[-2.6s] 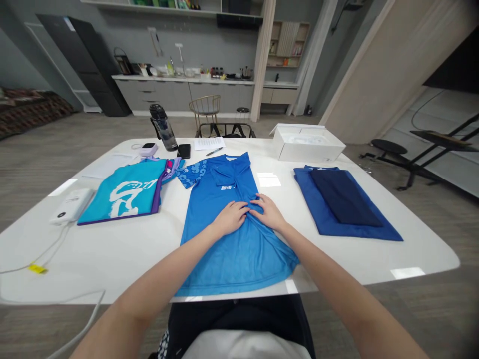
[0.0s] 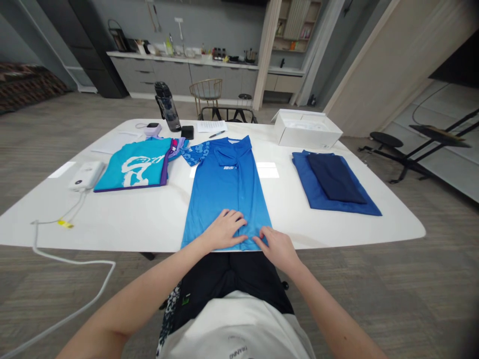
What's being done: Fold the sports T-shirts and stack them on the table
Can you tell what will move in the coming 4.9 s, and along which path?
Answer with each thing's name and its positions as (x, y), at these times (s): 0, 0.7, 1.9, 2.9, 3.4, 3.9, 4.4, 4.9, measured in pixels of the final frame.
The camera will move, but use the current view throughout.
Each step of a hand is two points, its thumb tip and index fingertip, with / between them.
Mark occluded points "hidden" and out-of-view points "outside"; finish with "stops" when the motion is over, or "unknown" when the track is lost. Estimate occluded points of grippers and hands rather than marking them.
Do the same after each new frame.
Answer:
blue gradient sports T-shirt: (227, 191) (229, 190) (223, 196) (237, 193) (236, 195) (237, 200) (235, 192) (236, 191)
left hand: (248, 239)/(247, 226) (240, 214)/(240, 211) (184, 147)/(186, 148) (237, 158)/(238, 152) (241, 169)/(245, 162) (225, 187)/(222, 185) (210, 209)/(210, 208) (213, 221)/(216, 214)
right hand: (255, 237)/(260, 240) (246, 193)/(246, 194) (207, 141)/(206, 142) (244, 151)/(247, 152) (250, 150)/(250, 148) (233, 179)/(231, 177) (224, 198)/(217, 195) (224, 200)/(222, 200)

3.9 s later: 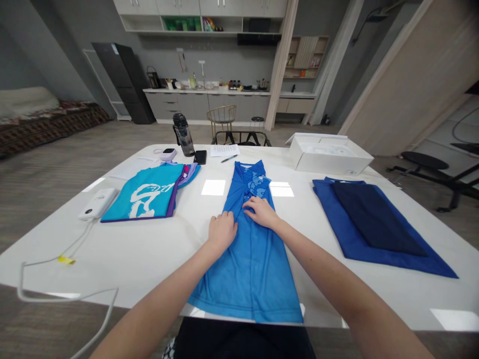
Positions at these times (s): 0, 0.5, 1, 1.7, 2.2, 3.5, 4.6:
blue gradient sports T-shirt: (249, 239) (247, 231) (248, 232) (255, 235) (256, 233) (253, 205) (251, 190)
left hand: (235, 222)/(232, 219) (216, 254)/(217, 249) (219, 272)/(223, 261) (271, 325)/(266, 315) (222, 291)/(241, 309) (244, 196)/(242, 196) (244, 168)/(245, 162)
right hand: (245, 211)/(243, 208) (234, 237)/(226, 232) (234, 241)/(231, 241) (263, 246)/(256, 249) (274, 274)/(263, 279) (264, 198)/(267, 202) (258, 168)/(258, 162)

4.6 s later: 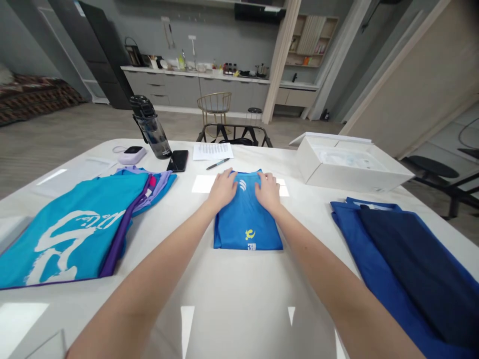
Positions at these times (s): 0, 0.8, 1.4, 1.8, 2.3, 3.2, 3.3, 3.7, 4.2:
blue gradient sports T-shirt: (246, 214) (244, 212) (247, 213) (245, 225) (244, 241) (246, 234) stops
left hand: (237, 183)/(239, 173) (226, 206)/(228, 197) (217, 239)/(216, 231) (214, 250)/(213, 240) (205, 266)/(211, 252) (246, 201)/(246, 191) (246, 197)/(244, 187) (243, 196)/(244, 188) (252, 260)/(252, 237)
right hand: (256, 182)/(257, 173) (248, 204)/(249, 194) (275, 238)/(278, 245) (274, 252)/(281, 260) (280, 271)/(281, 268) (248, 198)/(247, 189) (248, 194)/(249, 185) (253, 193)/(259, 182) (253, 251)/(251, 231)

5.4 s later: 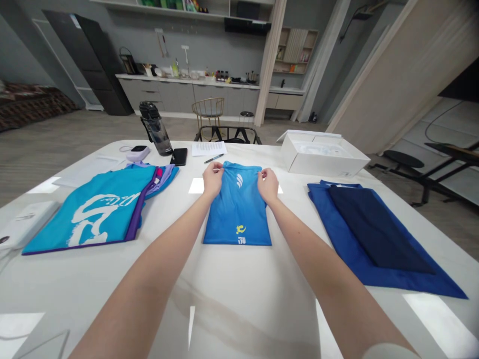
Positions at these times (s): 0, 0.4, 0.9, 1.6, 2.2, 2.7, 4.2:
blue gradient sports T-shirt: (238, 204) (239, 211) (240, 210) (239, 212) (238, 213) (246, 212) (404, 243)
left hand: (222, 170)/(222, 167) (240, 186)/(241, 181) (240, 205)/(239, 194) (229, 183)/(222, 177) (230, 185)/(228, 182) (241, 175)/(242, 169) (389, 190)/(384, 191)
right hand: (261, 173)/(260, 174) (246, 182)/(244, 175) (246, 199)/(249, 189) (253, 180)/(259, 181) (256, 187)/(255, 186) (281, 182)/(277, 179) (463, 191)/(448, 188)

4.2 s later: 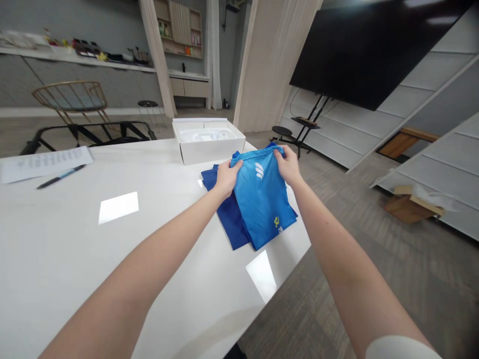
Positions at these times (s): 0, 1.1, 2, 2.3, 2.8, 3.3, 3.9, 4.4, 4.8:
blue gradient sports T-shirt: (262, 197) (249, 203) stops
turquoise T-shirt with white print: outside outside hidden outside (130, 275) (137, 268) (113, 279) (124, 275) (93, 285)
left hand: (242, 162)/(242, 162) (111, 223)/(119, 211) outside outside (137, 257)/(150, 260) (117, 213)/(113, 202) (117, 201)/(118, 192) (124, 198)/(127, 201) outside
right hand: (276, 150)/(272, 149) (135, 215)/(135, 216) outside (2, 229)/(20, 232) (141, 231)/(143, 230) (134, 257)/(130, 254) (90, 241)/(119, 235) (138, 188)/(148, 193) (87, 252)/(95, 237)

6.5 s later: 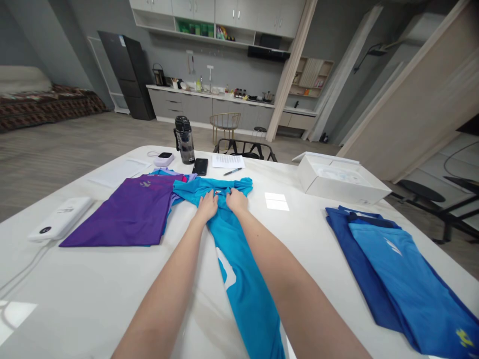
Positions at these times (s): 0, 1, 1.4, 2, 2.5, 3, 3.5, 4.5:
turquoise T-shirt with white print: (236, 249) (251, 240) (254, 235) (260, 234) (263, 236) (263, 236) (265, 237) (248, 283)
left hand: (217, 196)/(214, 190) (232, 206)/(227, 196) (239, 186)/(234, 181) (241, 193)/(234, 185) (259, 223)/(256, 212) (283, 265)/(279, 243) (283, 269)/(280, 245) (196, 358)/(197, 357)
right hand: (227, 192)/(230, 194) (276, 205)/(279, 199) (282, 204)/(286, 198) (286, 202)/(290, 194) (276, 221)/(277, 212) (278, 229)/(280, 218) (288, 248)/(291, 247) (281, 354)/(275, 336)

